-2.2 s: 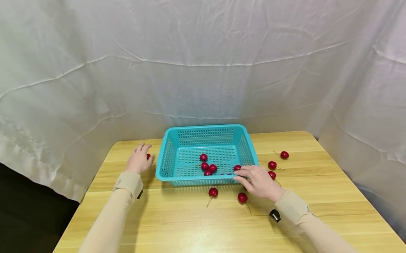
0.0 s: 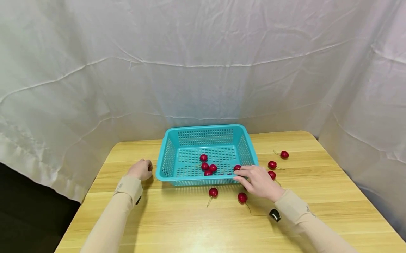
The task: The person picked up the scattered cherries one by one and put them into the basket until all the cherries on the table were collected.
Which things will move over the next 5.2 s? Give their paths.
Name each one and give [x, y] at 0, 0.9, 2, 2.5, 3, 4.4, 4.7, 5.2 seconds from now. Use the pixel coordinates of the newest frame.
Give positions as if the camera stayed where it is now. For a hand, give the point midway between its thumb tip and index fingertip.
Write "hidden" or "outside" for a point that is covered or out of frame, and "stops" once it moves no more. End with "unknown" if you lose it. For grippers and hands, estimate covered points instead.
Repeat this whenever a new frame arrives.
red cherry: [150, 168] [148, 169] [159, 147] [174, 146] [187, 146] [204, 164] stops
left hand: [151, 172] [152, 174] [160, 151] [180, 146] [193, 146] [204, 152] [198, 155] [193, 165]

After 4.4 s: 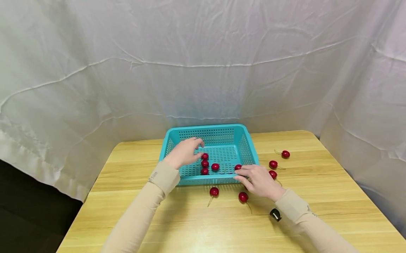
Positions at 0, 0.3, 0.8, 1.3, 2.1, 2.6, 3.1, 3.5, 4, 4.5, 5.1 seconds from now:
red cherry: [285, 154] [285, 154] [285, 154] [285, 154] [285, 154] [285, 154] [298, 153] [298, 156] stops
left hand: [205, 151] [199, 154] [194, 165] [193, 176] [185, 183] stops
right hand: [235, 176] [235, 176] [246, 166] [269, 161] [295, 156] [300, 149] [294, 150] [293, 156] [291, 159] [293, 162] [294, 164]

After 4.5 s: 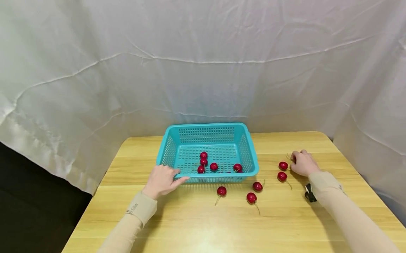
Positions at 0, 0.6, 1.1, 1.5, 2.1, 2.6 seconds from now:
red cherry: [294, 160] [296, 160] [293, 158] [284, 145] [260, 134] [238, 134]
right hand: [294, 163] [295, 164] [290, 161] [281, 149] [256, 136] [236, 137]

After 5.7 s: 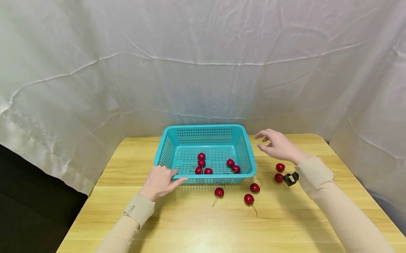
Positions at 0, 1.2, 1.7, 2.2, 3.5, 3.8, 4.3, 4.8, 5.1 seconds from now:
red cherry: [280, 167] [280, 167] [285, 171] [287, 173] [281, 161] [275, 157] [259, 148] [245, 141] [237, 138]

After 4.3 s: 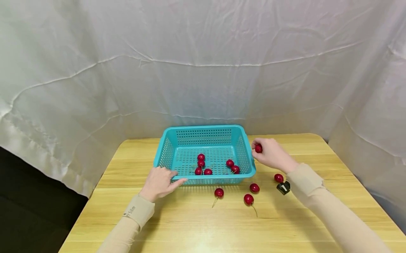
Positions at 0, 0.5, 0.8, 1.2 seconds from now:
red cherry: [258, 148] [244, 141] [236, 138] [226, 138]
right hand: [255, 151] [240, 144] [232, 141] [224, 142]

